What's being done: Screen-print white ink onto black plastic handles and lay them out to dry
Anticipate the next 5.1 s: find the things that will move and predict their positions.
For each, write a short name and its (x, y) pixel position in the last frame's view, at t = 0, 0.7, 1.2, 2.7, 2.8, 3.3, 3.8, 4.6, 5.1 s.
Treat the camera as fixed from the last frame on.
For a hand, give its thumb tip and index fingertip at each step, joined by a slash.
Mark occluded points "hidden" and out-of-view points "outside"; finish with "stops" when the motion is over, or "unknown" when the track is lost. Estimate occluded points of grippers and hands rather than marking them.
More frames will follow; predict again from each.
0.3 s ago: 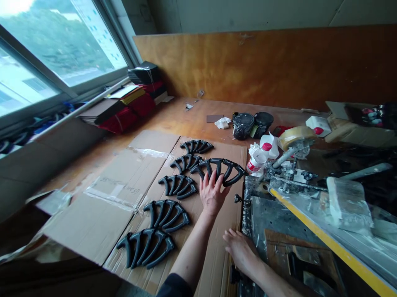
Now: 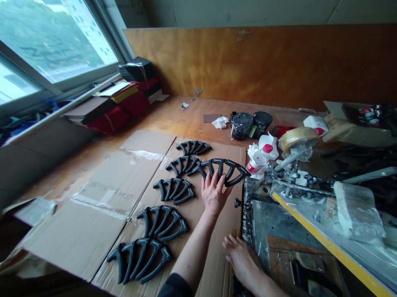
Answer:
bunch of black plastic handles: (222, 170) (223, 162) (221, 152) (230, 160) stops
screen printing frame: (357, 231) (357, 231) (357, 231) outside outside outside outside hidden hidden
small squeegee: (357, 210) (357, 210) (357, 210) (336, 253) (332, 257) outside (354, 254) (368, 219) (368, 219)
black plastic handle: (311, 277) (311, 277) (311, 277) hidden hidden hidden hidden (277, 279) (248, 264)
left hand: (229, 186)/(224, 176) (231, 176)/(228, 167) (226, 165)/(223, 153) outside/(270, 263) (290, 296)/(270, 263) (286, 293)/(267, 262) outside/(288, 277) outside unknown
right hand: (229, 256)/(220, 245) (229, 255)/(221, 245) (226, 255)/(220, 244) (333, 261)/(327, 240) (324, 265)/(320, 257) outside (349, 256)/(344, 226) outside outside

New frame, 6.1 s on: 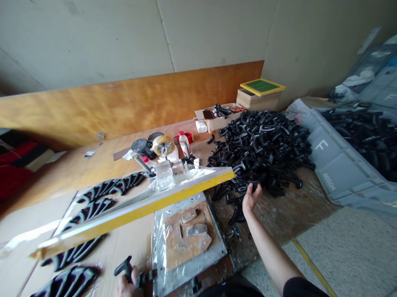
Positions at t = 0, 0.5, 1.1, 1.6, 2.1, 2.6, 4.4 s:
screen printing frame: (146, 202) (146, 202) (146, 202) (169, 225) (192, 226) (195, 225) (210, 167)
small squeegee: (164, 174) (164, 174) (164, 174) (164, 174) (176, 209) (180, 233) (171, 166)
black plastic handle: (125, 268) (135, 263) (117, 263) (123, 268) (128, 273) stops
black plastic handle: (253, 186) (232, 187) (179, 232) hidden hidden hidden (116, 278)
left hand: (138, 267)/(134, 277) (140, 269)/(136, 271) (120, 258)/(124, 254) (114, 233)/(139, 223) (164, 245)/(161, 232) (164, 244)/(162, 233) (128, 264)/(125, 277)
right hand: (251, 185)/(257, 182) (232, 190)/(232, 182) (185, 234)/(181, 227) (200, 218)/(197, 213) (178, 214)/(177, 211) (188, 232)/(182, 235) (209, 198)/(208, 197)

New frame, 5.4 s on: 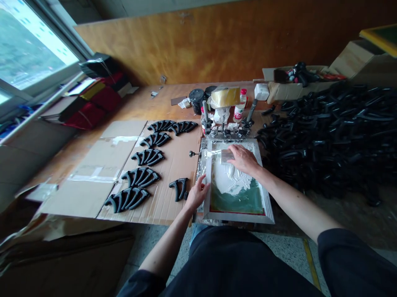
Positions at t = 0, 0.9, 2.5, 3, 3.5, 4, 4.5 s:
screen printing frame: (237, 180) (239, 182) (263, 136) (258, 162) (236, 179) (236, 179) (242, 183)
small squeegee: (228, 156) (227, 158) (229, 123) (229, 123) (228, 156) (230, 180) (229, 150)
left hand: (209, 184)/(206, 176) (208, 181)/(205, 173) (186, 170)/(185, 176) (192, 152)/(204, 153) (209, 184)/(206, 175) (209, 183)/(206, 177) (203, 174)/(207, 172)
right hand: (229, 160)/(229, 152) (227, 162)/(223, 151) (249, 176)/(242, 166) (240, 177)/(236, 172) (229, 162)/(227, 154) (235, 182)/(229, 183) (238, 147)/(234, 136)

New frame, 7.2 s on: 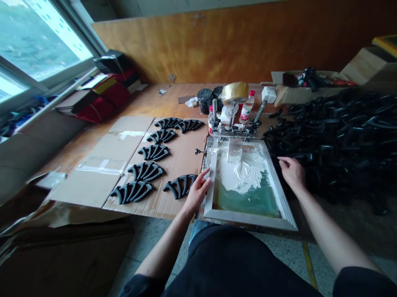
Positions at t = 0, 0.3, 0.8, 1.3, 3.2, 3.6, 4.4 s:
screen printing frame: (244, 181) (240, 180) (241, 179) (246, 181) (281, 143) (243, 179) (240, 179)
small squeegee: (234, 151) (234, 156) (236, 176) (237, 147) (239, 125) (239, 125) (235, 176)
left hand: (210, 177)/(210, 170) (214, 183)/(210, 175) (213, 182)/(210, 176) (209, 172)/(211, 169) (201, 139)/(215, 139) (211, 181)/(207, 172) (213, 186)/(209, 176)

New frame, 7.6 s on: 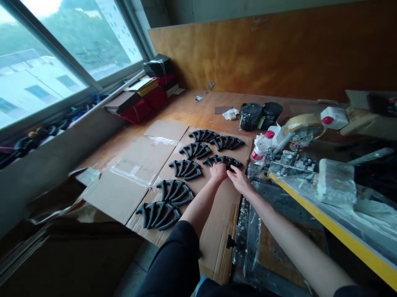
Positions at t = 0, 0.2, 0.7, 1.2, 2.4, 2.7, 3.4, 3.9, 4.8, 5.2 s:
screen printing frame: (347, 210) (347, 210) (347, 210) (347, 210) (304, 244) (302, 245) (320, 261) outside outside outside
small squeegee: (336, 181) (336, 181) (336, 181) (336, 181) (341, 234) outside (378, 259) outside stops
bunch of black plastic handles: (223, 162) (226, 157) (240, 173) stops
black plastic handle: (187, 239) (187, 239) (187, 239) (212, 206) (229, 218) (229, 218) (229, 218) (229, 218) (229, 218) hidden
black plastic handle: hidden hidden outside (336, 257) hidden hidden hidden (295, 242) hidden hidden
black plastic handle: hidden hidden hidden hidden hidden hidden hidden hidden (321, 242) (291, 244)
left hand: (229, 170)/(227, 168) (231, 168)/(227, 159) (200, 235)/(196, 230) (223, 227)/(223, 215) (270, 245)/(259, 221) (267, 242)/(258, 222) (281, 250)/(267, 225) (310, 230)/(303, 213) unknown
right hand: (228, 171)/(229, 166) (238, 188)/(235, 180) outside/(382, 291) (350, 271)/(339, 252) (323, 224)/(325, 204) (317, 260)/(304, 257) (322, 220)/(320, 199) (310, 245)/(315, 246) (342, 256)/(322, 240) (290, 256)/(281, 239)

